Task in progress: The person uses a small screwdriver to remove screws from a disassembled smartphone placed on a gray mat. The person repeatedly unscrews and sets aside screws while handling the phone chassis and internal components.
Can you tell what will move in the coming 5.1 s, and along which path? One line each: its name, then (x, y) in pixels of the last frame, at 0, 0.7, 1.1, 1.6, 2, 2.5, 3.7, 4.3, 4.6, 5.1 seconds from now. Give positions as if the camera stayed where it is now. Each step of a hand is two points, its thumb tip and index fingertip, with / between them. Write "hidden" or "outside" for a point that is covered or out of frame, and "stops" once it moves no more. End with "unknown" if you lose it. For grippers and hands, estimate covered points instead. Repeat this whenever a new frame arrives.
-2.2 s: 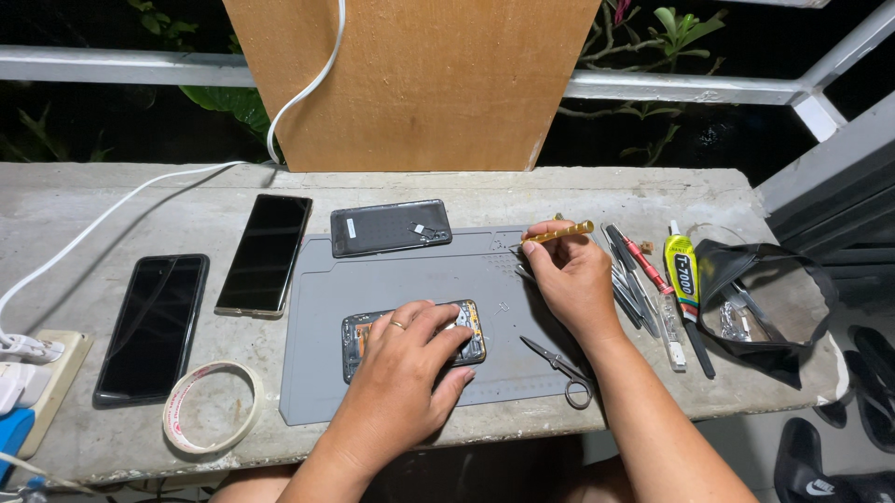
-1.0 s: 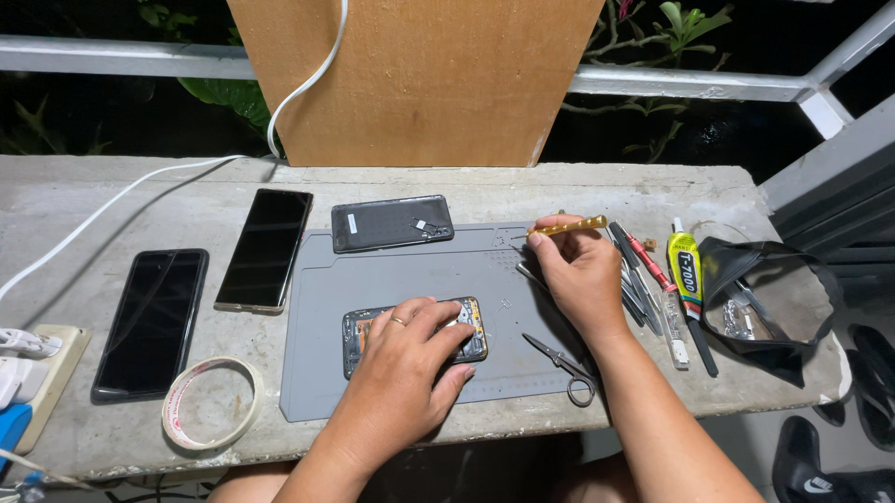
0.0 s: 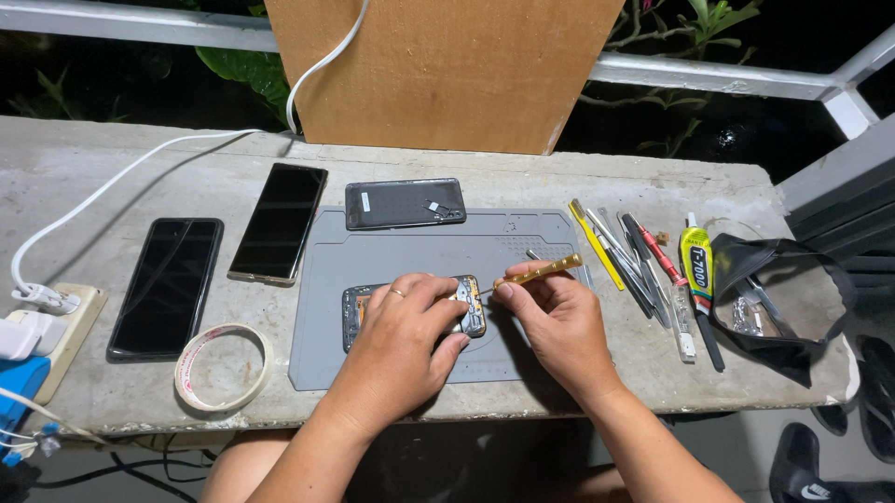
gold precision screwdriver: (538, 272) (532, 272) (535, 267) (535, 266) (535, 268) (536, 269) (516, 277) stops
right hand: (502, 287)/(506, 274) (501, 290)/(503, 277) (500, 283)/(505, 274) (501, 283)/(504, 272) (501, 284)/(504, 271) (501, 286)/(504, 274) (492, 292)/(491, 278) (494, 296)/(488, 284) stops

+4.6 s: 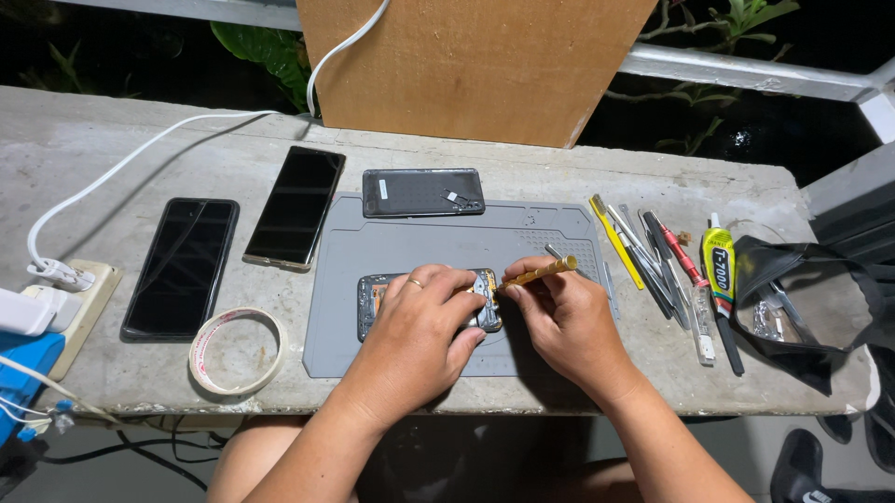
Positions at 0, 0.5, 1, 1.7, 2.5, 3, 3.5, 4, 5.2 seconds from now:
gold precision screwdriver: (538, 272) (535, 277) (517, 259) (520, 249) (519, 265) (519, 267) (629, 212) (590, 208) (546, 260)
left hand: (479, 336)/(481, 306) (480, 336)/(482, 304) (478, 330)/(482, 286) (514, 256)/(526, 226) (468, 336)/(468, 248) (469, 337)/(468, 252) (474, 332)/(469, 258) (473, 334)/(470, 261) (470, 339)/(471, 260)
right hand: (512, 289)/(509, 277) (511, 288)/(506, 280) (501, 281)/(505, 276) (532, 262)/(547, 199) (511, 274)/(500, 222) (502, 281)/(512, 224) (585, 218)/(598, 208) (562, 214)/(566, 204) (512, 276)/(512, 259)

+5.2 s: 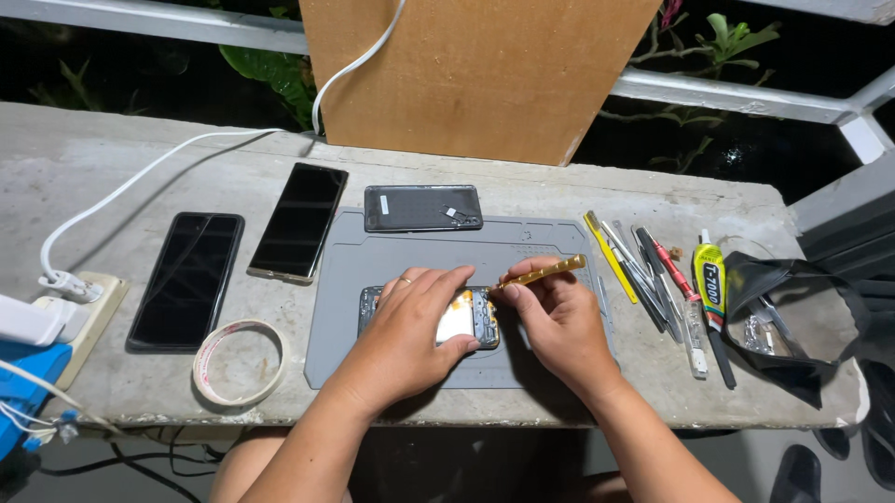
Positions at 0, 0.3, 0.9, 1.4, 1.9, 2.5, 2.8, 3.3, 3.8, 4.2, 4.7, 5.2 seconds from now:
gold precision screwdriver: (541, 272) (533, 281) (533, 279) (536, 276) (560, 258) (546, 263) (543, 264) (538, 264) (525, 251) (526, 256) (523, 254) (526, 265)
right hand: (509, 287)/(509, 271) (503, 296)/(502, 280) (501, 295)/(501, 280) (501, 293)/(500, 277) (528, 270)/(528, 259) (513, 279)/(515, 265) (513, 280)/(514, 266) (511, 281)/(512, 266) (499, 272)/(544, 208) (514, 268)/(531, 206) (518, 261)/(521, 201) (505, 264)/(521, 213)

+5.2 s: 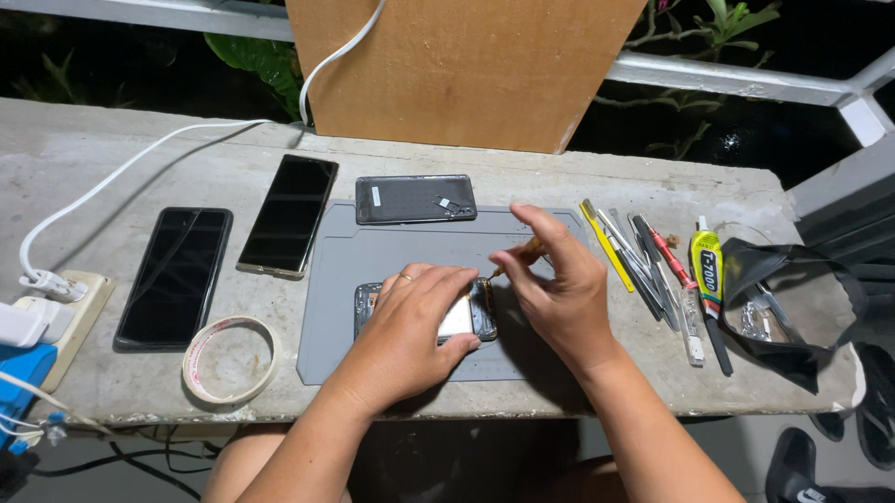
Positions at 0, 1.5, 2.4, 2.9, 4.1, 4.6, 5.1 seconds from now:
gold precision screwdriver: (520, 256) (511, 252) (568, 220) (562, 223) (557, 298) stops
right hand: (499, 255)/(514, 203) (494, 267)/(517, 200) (539, 228)/(539, 220) (535, 230)/(534, 222) (517, 316)/(523, 305) stops

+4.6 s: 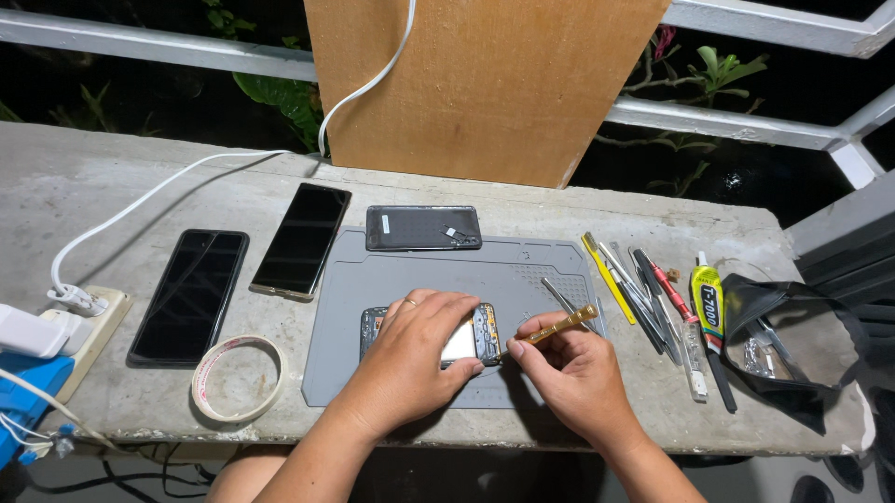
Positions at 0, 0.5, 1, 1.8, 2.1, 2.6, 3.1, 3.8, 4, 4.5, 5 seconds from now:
gold precision screwdriver: (554, 328) (556, 328) (557, 327) (539, 344) (535, 331) (526, 328) (528, 318) (523, 339) (529, 330) stops
right hand: (514, 345)/(519, 338) (516, 344)/(522, 339) (517, 344)/(523, 338) (511, 359)/(508, 348) (506, 351)/(511, 347) (501, 350)/(512, 345) (502, 352)/(567, 271) (529, 347)/(521, 302) (516, 344)/(523, 292) (510, 344)/(521, 305) (514, 345)/(514, 302)

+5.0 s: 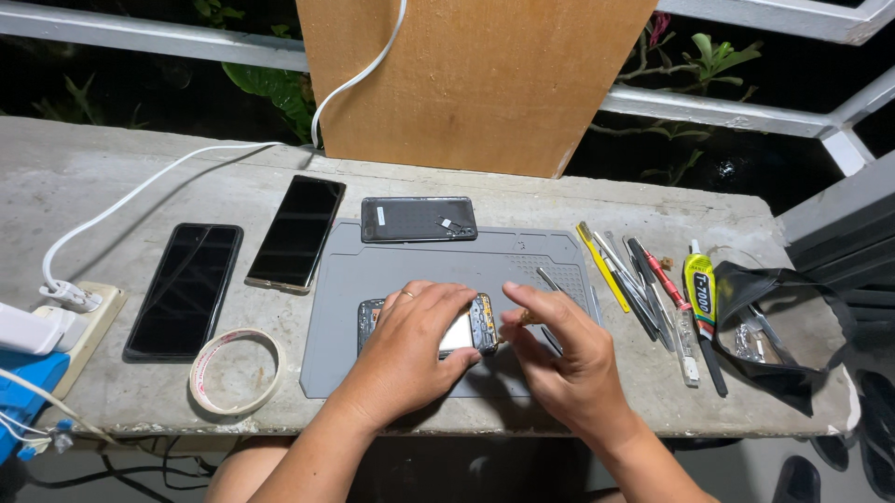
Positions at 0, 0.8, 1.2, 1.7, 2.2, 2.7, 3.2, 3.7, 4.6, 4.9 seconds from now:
gold precision screwdriver: (523, 320) (553, 290) (585, 236) (567, 246) (567, 247) (584, 265) (554, 324) (542, 326) (527, 327) (498, 315)
right hand: (509, 332)/(509, 289) (520, 304)/(513, 296) (552, 242)/(551, 233) (539, 250)/(538, 242) (539, 250)/(538, 243) (541, 271)/(543, 263) (511, 340)/(514, 334) (500, 340)/(501, 334) (494, 341)/(494, 335) (484, 345)/(523, 262)

